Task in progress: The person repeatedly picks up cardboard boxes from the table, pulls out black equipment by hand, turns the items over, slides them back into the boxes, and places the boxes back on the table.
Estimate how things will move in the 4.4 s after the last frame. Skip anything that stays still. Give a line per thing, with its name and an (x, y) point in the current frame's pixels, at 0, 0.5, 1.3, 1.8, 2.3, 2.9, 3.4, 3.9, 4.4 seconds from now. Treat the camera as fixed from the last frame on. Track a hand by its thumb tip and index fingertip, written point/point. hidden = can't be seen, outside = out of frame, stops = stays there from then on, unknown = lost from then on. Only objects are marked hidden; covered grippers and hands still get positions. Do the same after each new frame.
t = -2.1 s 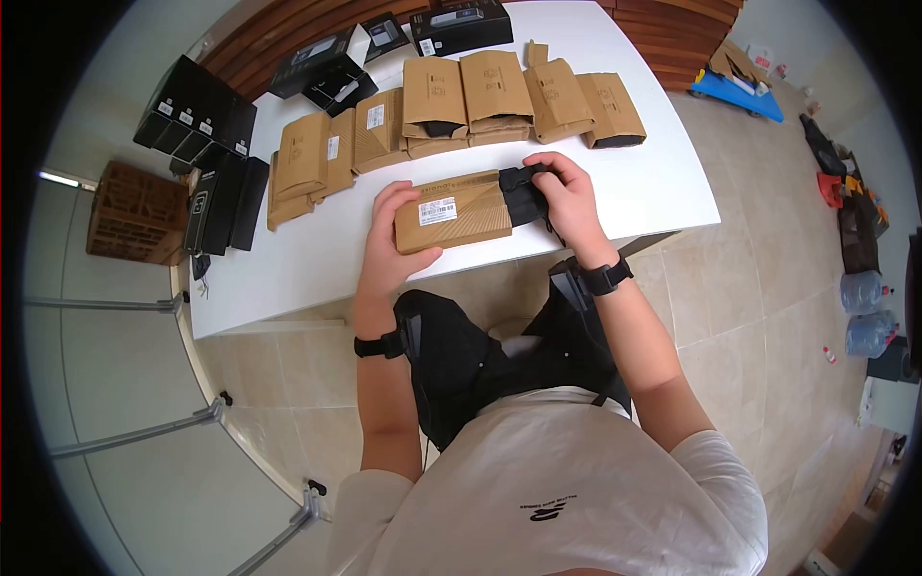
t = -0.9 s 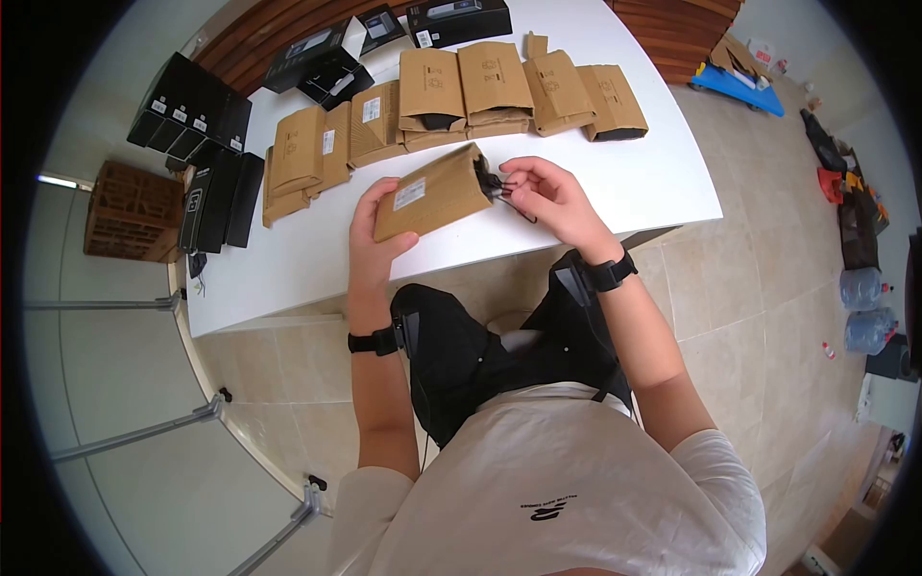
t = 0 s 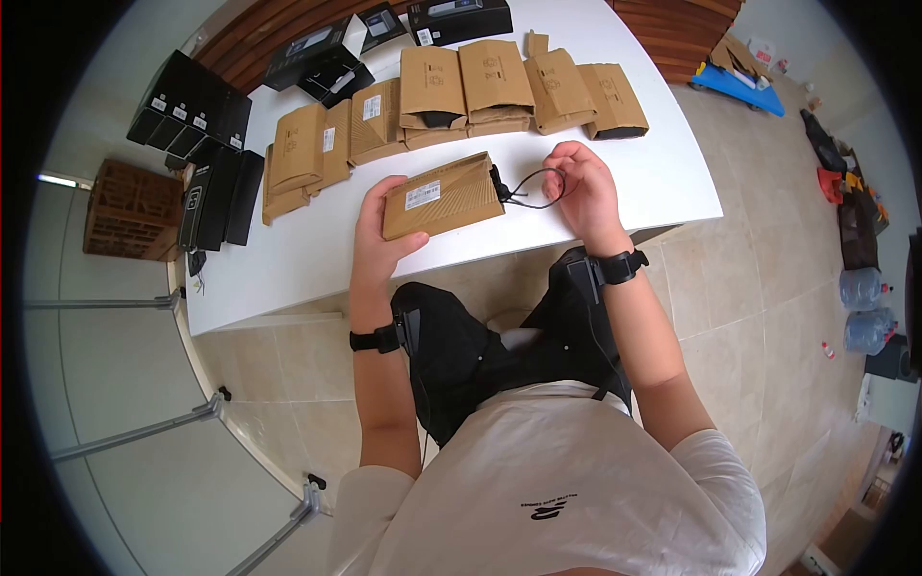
brown cardboard box with barcode label: (442, 197) (438, 193) (450, 201) (446, 201) (451, 209) (415, 195) (342, 104) (374, 109) (374, 109)
black strap gear with cord loop: (503, 187) (497, 183) (509, 189) (508, 194) (516, 209) (468, 171) hidden hidden hidden
left hand: (429, 237)/(403, 177) (424, 232)/(396, 176) (434, 239)/(406, 177) (430, 242)/(405, 178) (434, 248)/(416, 186) (403, 234)/(375, 195) (357, 121)/(309, 122) (358, 122)/(324, 119) (320, 156)/(273, 153)
right hand: (564, 165)/(553, 155) (531, 191)/(519, 174) (520, 182)/(514, 174) (514, 184)/(507, 179) (512, 190)/(507, 190) (539, 167)/(522, 165) (533, 172)/(520, 183) stops

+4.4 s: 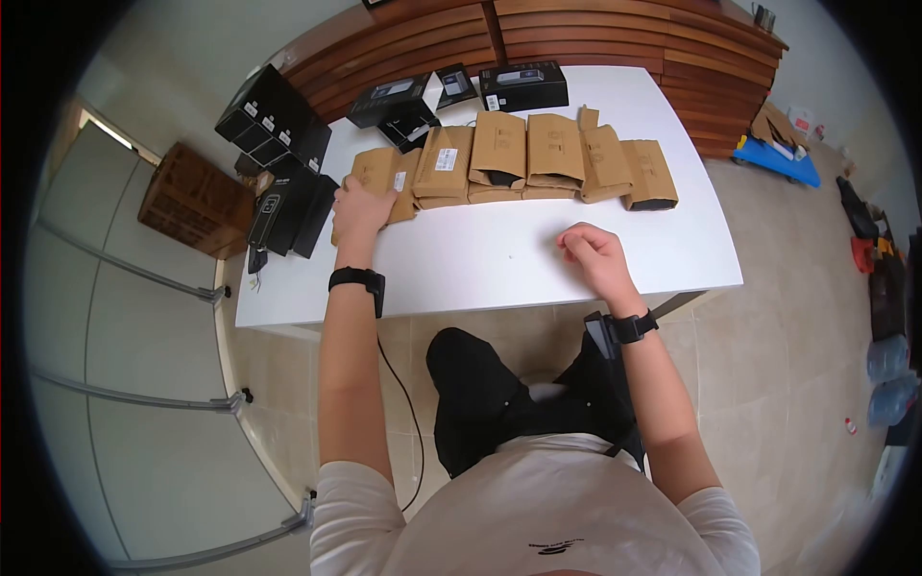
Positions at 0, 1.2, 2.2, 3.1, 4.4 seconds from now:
brown cardboard box with printed symbols: (372, 173) (505, 253) (506, 250) (510, 253) (447, 246)
black strap harness bundle: hidden hidden (578, 237) (572, 248) (546, 239)
left hand: (394, 194)/(352, 183) (492, 287)/(472, 224) (487, 289)/(468, 221) (488, 291)/(475, 227) (512, 241)/(521, 223)
right hand: (568, 237)/(560, 247) (550, 260)/(549, 249) (577, 238)/(563, 229) (554, 254)/(546, 237) (567, 238)/(563, 213)

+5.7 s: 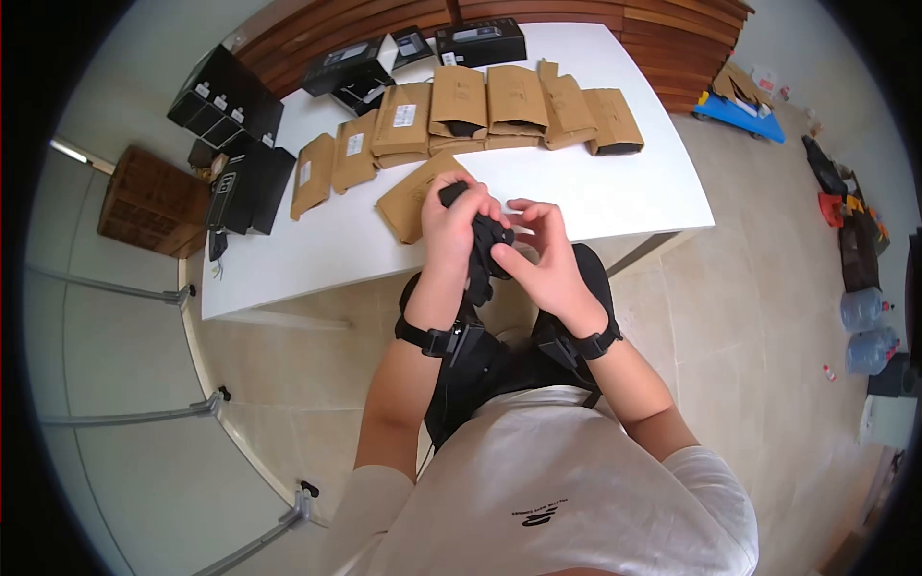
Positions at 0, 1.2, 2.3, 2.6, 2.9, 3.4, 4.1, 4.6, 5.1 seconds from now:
brown cardboard box with printed symbols: (408, 202) (425, 183) (445, 196) (445, 195) (439, 191) (437, 186) (433, 183) (434, 177) (445, 183)
black strap harness bundle: (483, 242) (475, 136) (508, 183) (506, 180) (500, 179) (496, 176) (484, 160) (472, 159) (490, 185)
left hand: (480, 186)/(471, 182) (437, 208)/(393, 157) (433, 231)/(417, 178) (432, 232)/(417, 180) (429, 229)/(411, 177) (427, 226)/(404, 175) (426, 226)/(400, 176) (418, 226)/(396, 176) (427, 232)/(409, 179)
right hand: (491, 252)/(513, 211) (468, 124)/(451, 112) (486, 173)/(477, 168) (486, 166)/(475, 166) (485, 169)/(471, 164) (481, 163)/(469, 156) (481, 174)/(466, 154) (484, 161)/(472, 144) (479, 175)/(483, 176)

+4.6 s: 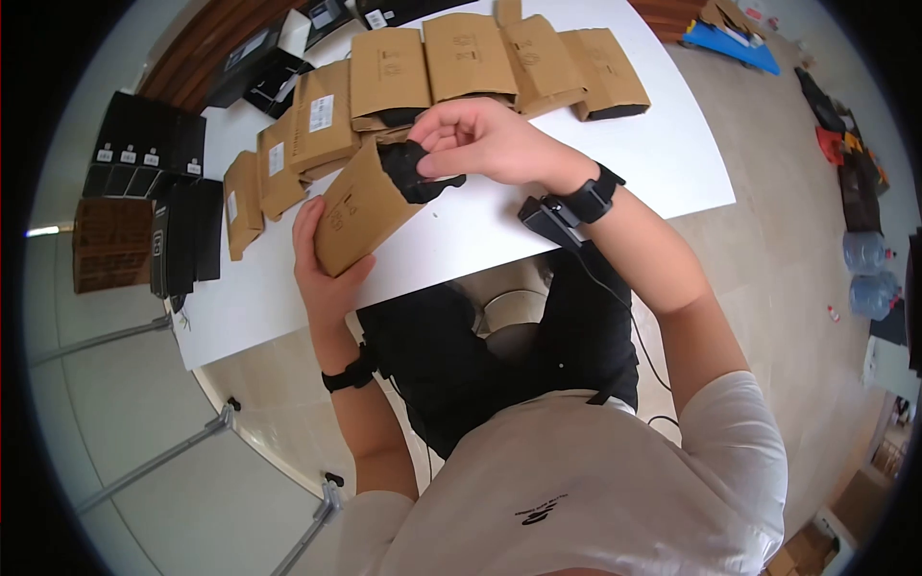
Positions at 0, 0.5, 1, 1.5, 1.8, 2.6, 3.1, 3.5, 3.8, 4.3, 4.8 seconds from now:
brown cardboard box with printed symbols: (367, 203) (380, 213) (350, 201) (385, 210) (328, 211) (271, 146) (272, 155) stops
black strap harness bundle: (412, 170) (445, 198) (396, 164) (429, 178) (354, 184) hidden hidden hidden hidden hidden hidden
brown cardboard box with barcode label: (242, 203) (242, 203) (242, 203) (242, 203) (242, 203) (242, 203) (240, 195) (234, 223) (235, 270) (242, 280) (239, 234)
left hand: (366, 258)/(323, 202) (378, 264)/(339, 204) (363, 253)/(312, 205) (386, 261)/(342, 202) (348, 262)/(300, 216) (256, 176)/(237, 180) (263, 216)/(232, 209) (254, 243)/(217, 244) (257, 299)/(210, 280) (266, 312)/(225, 295) (256, 256)/(227, 257)
right hand: (429, 172)/(408, 147) (426, 191)/(434, 185) (426, 179)/(397, 148) (428, 200)/(413, 193) (427, 185)/(402, 168) (431, 180)/(414, 180) stops

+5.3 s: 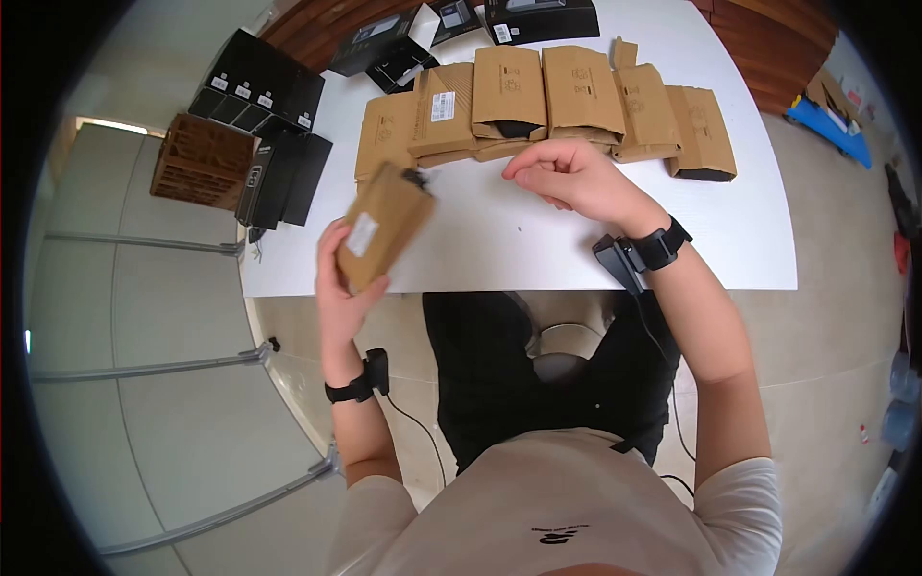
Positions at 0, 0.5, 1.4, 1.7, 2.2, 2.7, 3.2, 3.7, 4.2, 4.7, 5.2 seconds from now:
brown cardboard box with barcode label: (383, 228) (448, 176) (453, 177) (441, 188) (355, 208) (357, 221) (355, 211) (319, 221) (343, 222) (390, 210) (352, 213)
black folded strap gear with mount: (416, 179) (514, 158) (526, 182) (530, 189) (506, 172) (503, 179) (504, 167) (501, 149) (498, 167) (517, 172) (484, 168)
left hand: (375, 274)/(341, 225) (444, 236)/(428, 175) (445, 245)/(433, 180) (448, 250)/(439, 184) (397, 215)/(398, 183) (380, 222)/(396, 175) (371, 222)/(394, 176) (345, 231)/(380, 180) (364, 230)/(394, 182) (402, 215)/(406, 187) (366, 224)/(394, 182)
right hand: (520, 183)/(507, 183) (530, 166)/(518, 152) (527, 201)/(509, 178) (530, 214)/(530, 208) (528, 184)/(516, 162) (515, 215)/(497, 141) (527, 175)/(516, 138) (560, 143)/(533, 116) (546, 150)/(528, 130) (520, 187)/(511, 146) (524, 170)/(515, 144)

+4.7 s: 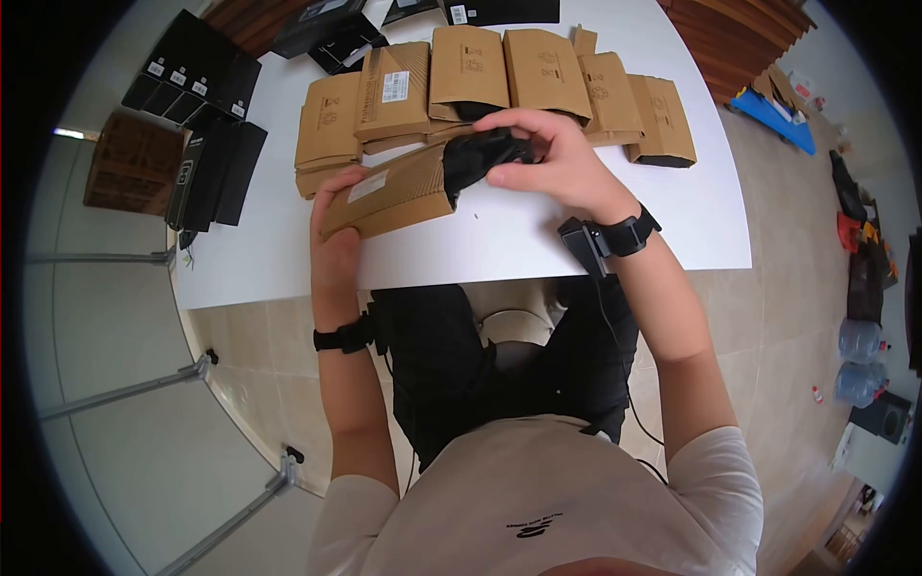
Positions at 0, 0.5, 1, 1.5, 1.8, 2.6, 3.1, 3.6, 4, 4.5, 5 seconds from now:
brown cardboard box with barcode label: (389, 193) (364, 187) (408, 198) (377, 184) (403, 190) (268, 252) (276, 206) (276, 172) (279, 156) (273, 163) (273, 163)
black folded strap gear with mount: (486, 156) (449, 151) (480, 186) (440, 160) (471, 173) (275, 205) hidden hidden hidden hidden hidden
left hand: (354, 206)/(356, 174) (314, 218)/(341, 169) (373, 238)/(386, 184) (337, 212)/(365, 172) (369, 214)/(380, 177) (256, 305)/(250, 265) (301, 241)/(250, 228) (296, 214)/(270, 195) (296, 206)/(262, 182) (376, 234)/(349, 209) (372, 237)/(349, 216)
right hand: (491, 172)/(479, 128) (495, 154)/(483, 126) (479, 189)/(469, 173) (479, 182)/(477, 177) (480, 187)/(474, 180) (479, 211)/(503, 206) (484, 195)/(503, 200) (482, 195)/(497, 203) (484, 192)/(494, 199) (546, 157)/(540, 176) (692, 130)/(705, 141)

